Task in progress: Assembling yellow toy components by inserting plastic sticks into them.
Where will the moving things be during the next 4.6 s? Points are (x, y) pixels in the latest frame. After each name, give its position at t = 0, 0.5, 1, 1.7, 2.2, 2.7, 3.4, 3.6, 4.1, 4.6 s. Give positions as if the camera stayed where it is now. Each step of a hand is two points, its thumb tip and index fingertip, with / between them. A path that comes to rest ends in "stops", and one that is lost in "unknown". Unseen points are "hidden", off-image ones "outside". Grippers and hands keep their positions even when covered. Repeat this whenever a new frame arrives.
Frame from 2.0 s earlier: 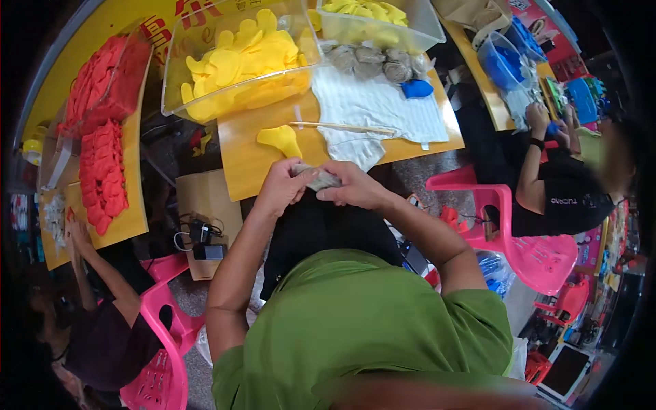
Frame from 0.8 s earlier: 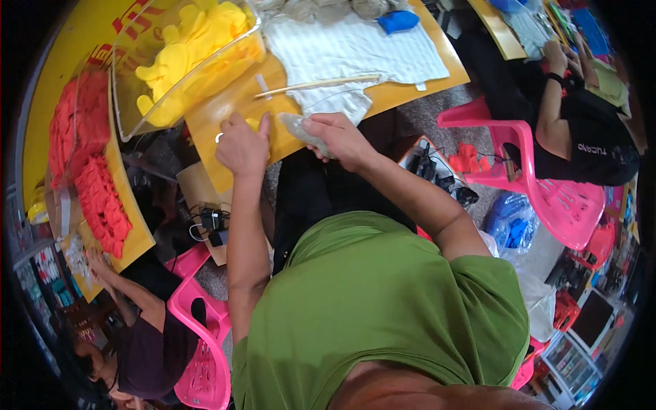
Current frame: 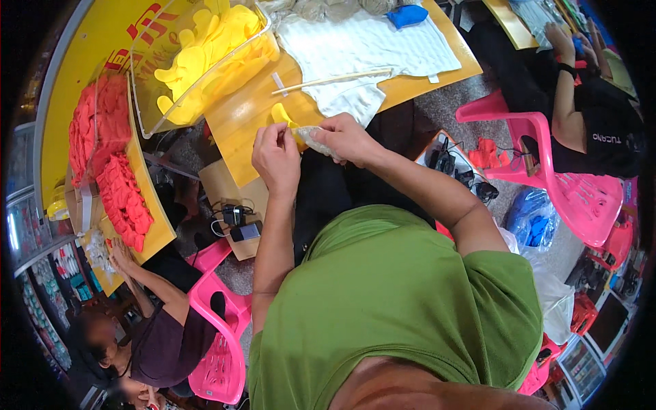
yellow fabric toy shell: (286, 121) (291, 120) (289, 125) (287, 134) (286, 124) (286, 136) (288, 141) (288, 142) (296, 151) (280, 153)
grey filler pouch: (317, 140) (316, 147) (305, 143) (321, 146) (318, 143) (321, 147) (316, 142) (318, 148) (324, 150) (314, 169)
left hand: (287, 130)/(284, 128) (289, 137)/(289, 129) (287, 140)/(279, 129) (300, 147)/(296, 147) (288, 134)/(286, 129) (297, 140)/(295, 134) (292, 143)/(304, 152) (294, 141)/(308, 135) (314, 152)/(316, 140) (273, 151)/(287, 135)
right hand: (311, 133)/(315, 146) (311, 139)/(307, 148) (303, 143)/(303, 140) (312, 122)/(307, 132) (310, 134)/(302, 135) (309, 137)/(299, 136) (308, 152)/(310, 128) (313, 159)/(310, 149) (312, 142)/(304, 134) (305, 162)/(300, 155)

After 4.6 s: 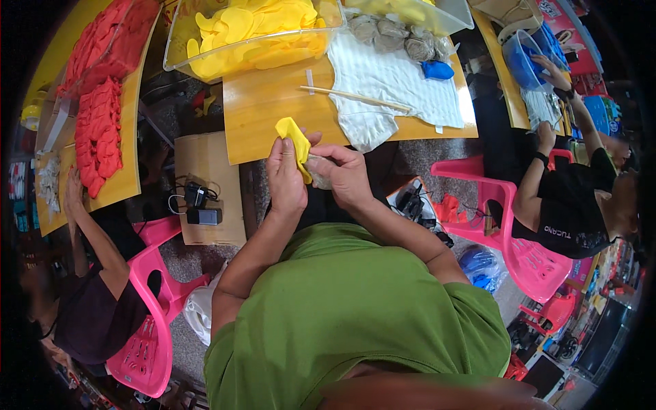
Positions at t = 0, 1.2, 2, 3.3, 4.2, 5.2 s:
yellow fabric toy shell: (296, 142) (307, 151) (314, 148) (308, 140) (318, 151) (312, 149)
grey filler pouch: (319, 170) (327, 172) (328, 165) (315, 161) (313, 181) (315, 184)
left hand: (286, 139)/(303, 130) (318, 162)/(324, 150) (311, 159)/(306, 160) (306, 152)/(309, 149) (316, 157)/(312, 155) (308, 158)/(307, 158)
right hand: (313, 161)/(309, 153) (324, 162)/(320, 156) (325, 158)/(327, 151) (318, 172)/(312, 157) (326, 160)/(328, 160) (320, 173)/(323, 171)

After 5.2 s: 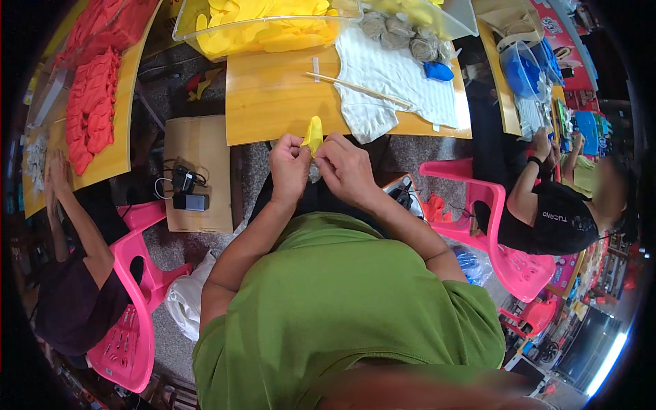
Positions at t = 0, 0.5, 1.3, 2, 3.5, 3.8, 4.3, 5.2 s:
yellow fabric toy shell: (314, 135) (308, 133) (316, 101) (311, 113) (314, 113) (307, 116) (305, 105) (316, 84)
grey filler pouch: (314, 170) (312, 153) (315, 127) (308, 136) (304, 129) hidden hidden hidden
left hand: (308, 144)/(307, 144) (296, 128)/(301, 126) (301, 112)/(307, 104) (298, 119)/(302, 118) (308, 134)/(308, 120) (302, 130)/(298, 128) (299, 115)/(292, 114) (308, 97)/(304, 93)
right hand: (321, 159)/(325, 157) (321, 154)/(326, 139) (326, 117)/(324, 112) (321, 124)/(325, 124) (318, 124)/(321, 123) (313, 132)/(317, 129) (312, 114)/(317, 111) (322, 99)/(328, 96)

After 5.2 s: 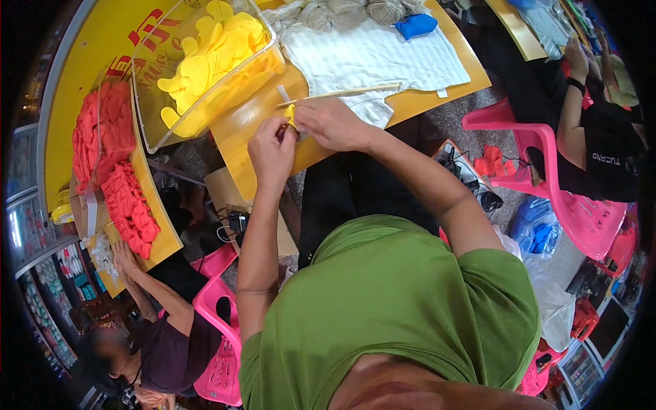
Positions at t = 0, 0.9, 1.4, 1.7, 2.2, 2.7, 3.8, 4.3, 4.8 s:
yellow fabric toy shell: (290, 115) (278, 131) (282, 138) (279, 135) (276, 135) (278, 133) (276, 132) (282, 126) (284, 132)
grey filler pouch: hidden (283, 146) (279, 150) (282, 151) (276, 150) (277, 151) (289, 141) (296, 136) (303, 138)
left hand: (291, 129)/(286, 126) (272, 144)/(277, 145) (278, 145)/(274, 139) (282, 147)/(274, 139) (279, 144)/(271, 142) (280, 144)/(272, 142) (274, 140)/(277, 137) (288, 136)/(289, 140) (291, 135)/(291, 140)
right hand: (301, 128)/(304, 122) (295, 150)/(291, 137) (294, 142)/(292, 136) (296, 142)/(298, 138) (293, 142)/(296, 138) (293, 142)/(296, 137) (298, 137)/(294, 129) (297, 135)/(295, 126) (302, 136)/(298, 134)

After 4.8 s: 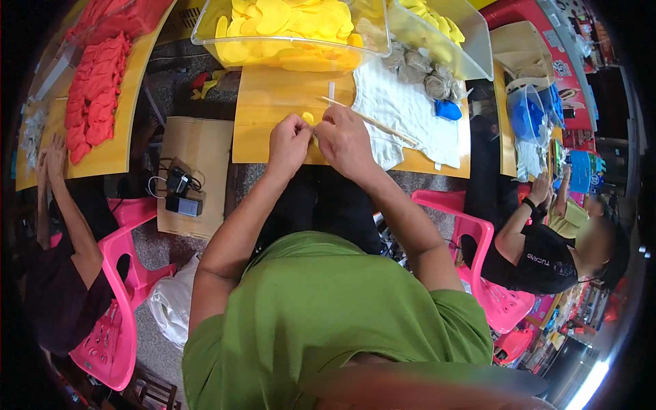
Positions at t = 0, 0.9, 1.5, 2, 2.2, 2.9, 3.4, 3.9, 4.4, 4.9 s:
yellow fabric toy shell: (310, 122) (335, 157) (354, 181) (332, 186) (324, 198) (314, 207) (306, 200) (310, 205) (308, 207) (318, 196)
grey filler pouch: (327, 138) (341, 149) hidden hidden hidden hidden hidden hidden hidden hidden
left hand: (310, 129)/(305, 132) (286, 156)/(284, 166) (293, 174)/(289, 181) (320, 202)/(322, 185) (318, 208)/(317, 194) (323, 226)/(327, 186) (318, 224)/(328, 189) (312, 215)/(314, 196) (300, 208)/(299, 195) (310, 238)/(319, 172)
right hand: (327, 136)/(326, 132) (351, 160)/(356, 141) (365, 180)/(365, 163) (341, 199)/(341, 172) (331, 211)/(331, 189) (330, 203)/(330, 204) (319, 206)/(320, 200) (325, 202)/(329, 191) (311, 223)/(312, 221) (315, 211)/(319, 200)

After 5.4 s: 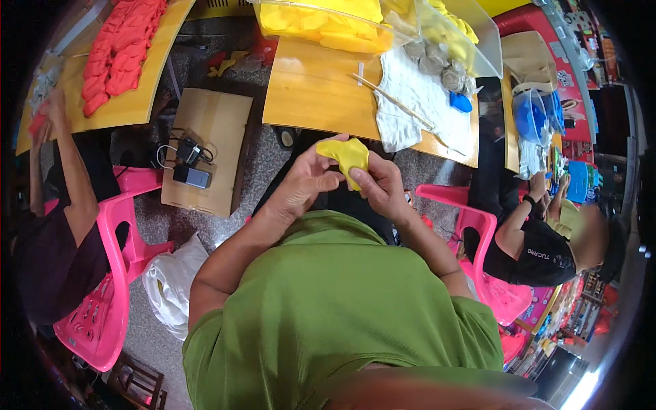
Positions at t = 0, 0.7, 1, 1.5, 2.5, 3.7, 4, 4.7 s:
yellow fabric toy shell: (346, 156) (334, 160) (335, 158) (329, 157) (332, 167) (337, 166) (327, 162) (348, 164)
left hand: (338, 181)/(349, 142) (332, 157)/(328, 152) (338, 162)/(325, 143) (323, 157)/(323, 149) (338, 180)/(338, 157) (337, 177)/(335, 161) (340, 194)/(343, 149) (337, 167)/(341, 149)
right hand: (350, 171)/(352, 173) (340, 169)/(335, 158) (344, 157)/(336, 154) (337, 161)/(339, 150) (348, 175)/(357, 171) (349, 183)/(351, 162) (336, 174)/(338, 161) (359, 169)/(352, 166)

